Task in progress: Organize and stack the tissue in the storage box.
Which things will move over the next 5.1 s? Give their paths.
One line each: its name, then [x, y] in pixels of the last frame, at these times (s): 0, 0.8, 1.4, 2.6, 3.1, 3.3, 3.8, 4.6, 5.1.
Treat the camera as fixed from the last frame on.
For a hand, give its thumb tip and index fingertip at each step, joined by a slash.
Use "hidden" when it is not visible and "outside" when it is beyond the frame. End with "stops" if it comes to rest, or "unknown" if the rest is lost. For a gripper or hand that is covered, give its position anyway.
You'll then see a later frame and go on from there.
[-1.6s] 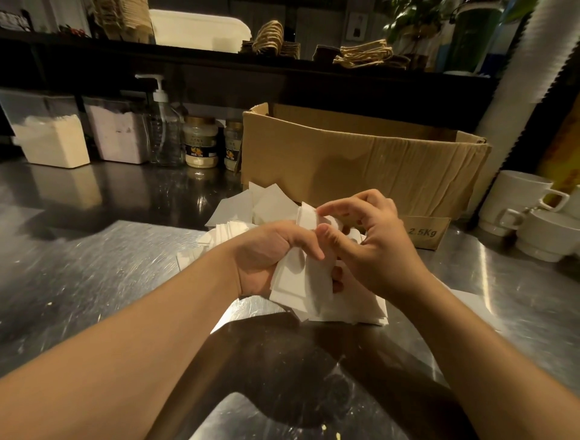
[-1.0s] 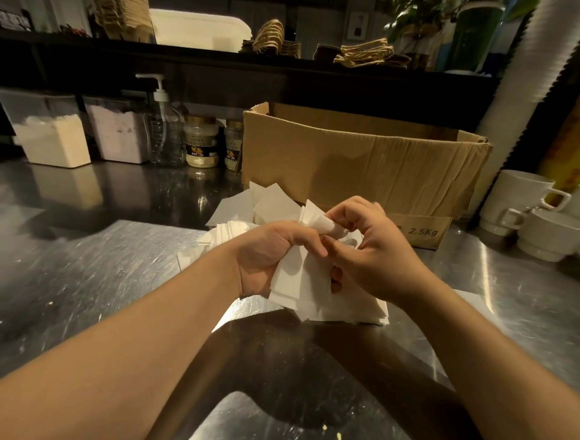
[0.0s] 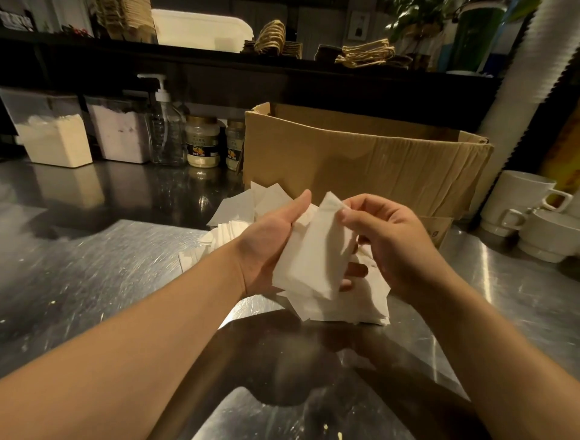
stack of white tissues: [297, 259] [304, 256] [273, 216] [270, 215] [282, 228] [285, 232] [300, 244] [300, 246] [282, 226]
white folded tissue: hidden hidden [325, 284] [318, 267] [331, 241] [325, 225] [305, 242] hidden hidden
left hand: [307, 191]/[337, 223] [321, 219]/[342, 226] [275, 173]/[300, 186] [270, 173]/[296, 184] [295, 183]/[314, 195] [302, 185]/[327, 197] [312, 189]/[336, 211] [320, 211]/[341, 219] [291, 180]/[307, 196]
right hand: [334, 212]/[334, 221] [293, 294]/[307, 179] [303, 259]/[312, 251] [320, 238]/[320, 243] [346, 220]/[343, 223] [347, 216]/[339, 217] [332, 216]/[327, 216] [288, 280]/[313, 178] [318, 238]/[322, 233]

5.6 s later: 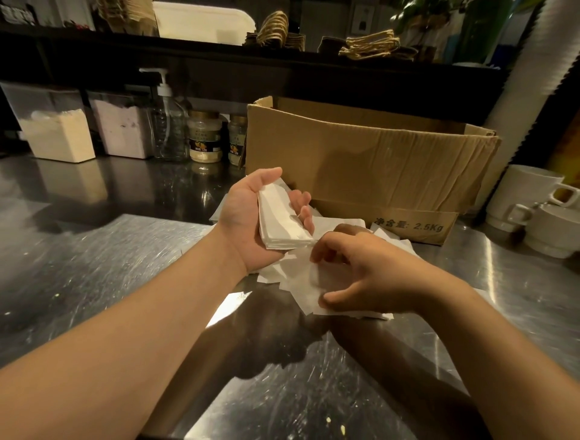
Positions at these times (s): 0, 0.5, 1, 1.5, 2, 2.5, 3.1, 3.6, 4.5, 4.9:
stack of white tissues: [281, 218] [284, 215] [282, 217] [285, 221] [299, 248] [308, 238] [303, 234] [305, 223] [301, 233] [285, 220]
white folded tissue: [319, 283] [319, 283] [325, 279] [340, 249] [331, 239] [314, 237] hidden hidden hidden hidden
left hand: [287, 172]/[306, 190] [295, 180]/[305, 191] [295, 179]/[307, 194] [305, 189]/[319, 197] [317, 180]/[355, 216] [325, 205]/[348, 214] [320, 187]/[340, 206] [328, 193]/[335, 200] [319, 201]/[341, 211] [294, 184]/[313, 191]
right hand: [316, 300]/[307, 257] [318, 291]/[315, 261] [325, 277]/[316, 254] [343, 231]/[343, 231] [340, 217]/[333, 221] [324, 213]/[335, 183] [296, 268]/[312, 195] [289, 249]/[311, 228] [341, 204]/[347, 177] [329, 241]/[334, 236]

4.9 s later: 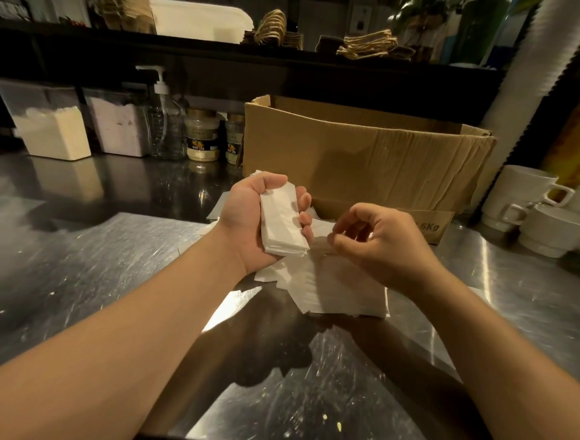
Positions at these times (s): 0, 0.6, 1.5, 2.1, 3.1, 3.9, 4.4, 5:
stack of white tissues: [282, 219] [282, 220] [284, 222] [292, 233] [306, 240] [284, 218] [288, 222] [288, 222]
white folded tissue: [335, 283] [335, 283] [332, 279] [320, 233] [311, 241] hidden hidden hidden
left hand: [292, 183]/[311, 190] [293, 185]/[312, 192] [297, 187]/[312, 197] [306, 183]/[343, 201] [326, 211]/[339, 211] [293, 180]/[312, 189] [298, 186]/[317, 196] [299, 187]/[317, 197]
right hand: [326, 240]/[331, 235] [320, 283]/[313, 261] [324, 262]/[317, 255] [335, 217]/[329, 221] [295, 288]/[314, 174] [314, 297]/[313, 266] [316, 293]/[311, 268] [338, 285]/[313, 263]

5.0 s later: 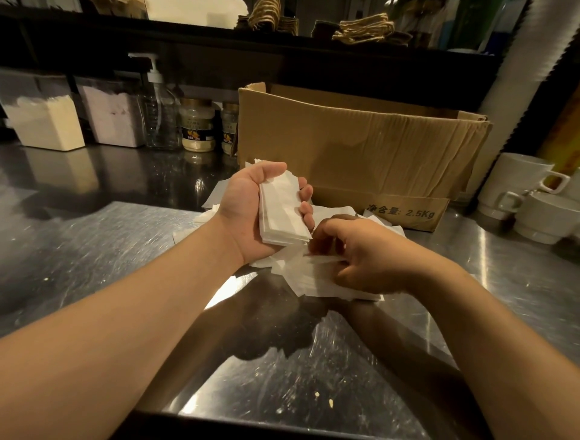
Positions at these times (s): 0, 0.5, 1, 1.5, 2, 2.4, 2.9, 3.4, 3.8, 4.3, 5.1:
stack of white tissues: [282, 208] [280, 205] [280, 206] [290, 222] [303, 227] [302, 230] [297, 227] [285, 207] stops
white folded tissue: [324, 270] [324, 265] [326, 245] [324, 220] [317, 221] hidden hidden hidden hidden hidden hidden
left hand: [293, 171]/[311, 182] [290, 166]/[309, 180] [293, 170]/[310, 179] [304, 171]/[341, 191] [318, 180]/[337, 191] [321, 193]/[341, 193] [317, 186]/[336, 202] [292, 167]/[310, 179] stops
right hand: [333, 270]/[307, 249] [321, 252]/[310, 243] [332, 225]/[329, 221] [335, 195]/[328, 198] [330, 196]/[331, 193] [289, 278]/[308, 157] [312, 215]/[328, 157] [314, 249]/[311, 243] [306, 290]/[305, 254] [320, 276]/[307, 255] [319, 252]/[313, 245]

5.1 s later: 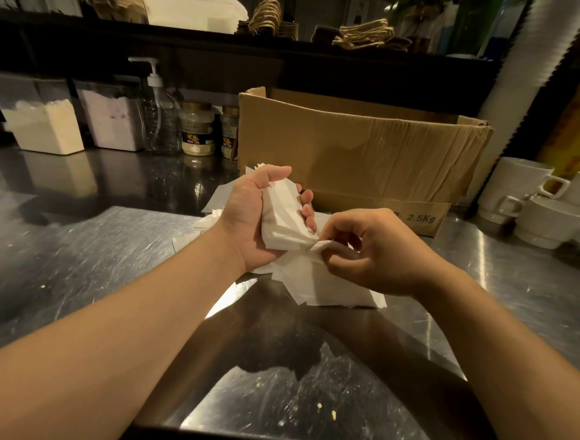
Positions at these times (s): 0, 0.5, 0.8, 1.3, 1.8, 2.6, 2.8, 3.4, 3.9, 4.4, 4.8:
stack of white tissues: [285, 213] [284, 217] [289, 234] [303, 234] [302, 235] [285, 211] stops
white folded tissue: [330, 270] [335, 236] [324, 221] [311, 234] hidden hidden hidden hidden hidden hidden hidden
white folded tissue: hidden hidden hidden hidden hidden [327, 281] [327, 281] [335, 281] [338, 277] [342, 267] [349, 252]
left hand: [295, 174]/[308, 187] [306, 182]/[323, 188] [311, 181]/[346, 204] [321, 194]/[342, 210] [323, 203]/[339, 203] [296, 177]/[312, 180] [296, 177]/[311, 182] [297, 181]/[311, 186] [295, 181]/[311, 186] [295, 177]/[310, 182] [304, 182]/[315, 178]
right hand: [320, 258]/[314, 251] [347, 212]/[341, 212] [341, 205]/[333, 208] [338, 205]/[338, 182] [298, 272]/[312, 167] [310, 301]/[305, 264] [320, 306]/[302, 263] [344, 294]/[306, 258] [343, 283]/[309, 251] [324, 253]/[313, 244] [349, 216]/[348, 223]

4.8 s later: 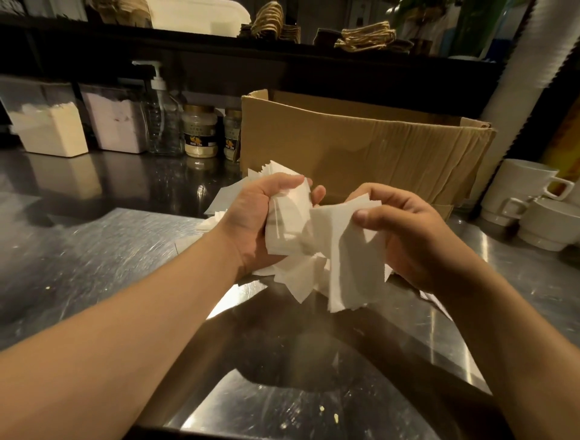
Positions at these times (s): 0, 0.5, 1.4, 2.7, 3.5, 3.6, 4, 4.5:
stack of white tissues: [288, 213] [299, 235] [306, 237] [302, 234] [289, 214] [286, 212] [281, 205] [280, 203]
white folded tissue: [352, 254] [330, 232] [311, 235] hidden hidden hidden hidden hidden
left hand: [306, 184]/[317, 180] [312, 168]/[342, 198] [308, 174]/[332, 202] [314, 183]/[336, 204] [301, 174]/[319, 188] [296, 170]/[314, 185] [285, 164]/[304, 178] [283, 161]/[304, 177]
right hand: [352, 218]/[350, 226] [341, 199]/[333, 203] [331, 210]/[331, 199] [302, 261]/[308, 219] [329, 217]/[335, 206] [323, 236]/[325, 227] [298, 276]/[296, 243] [301, 253]/[290, 244]

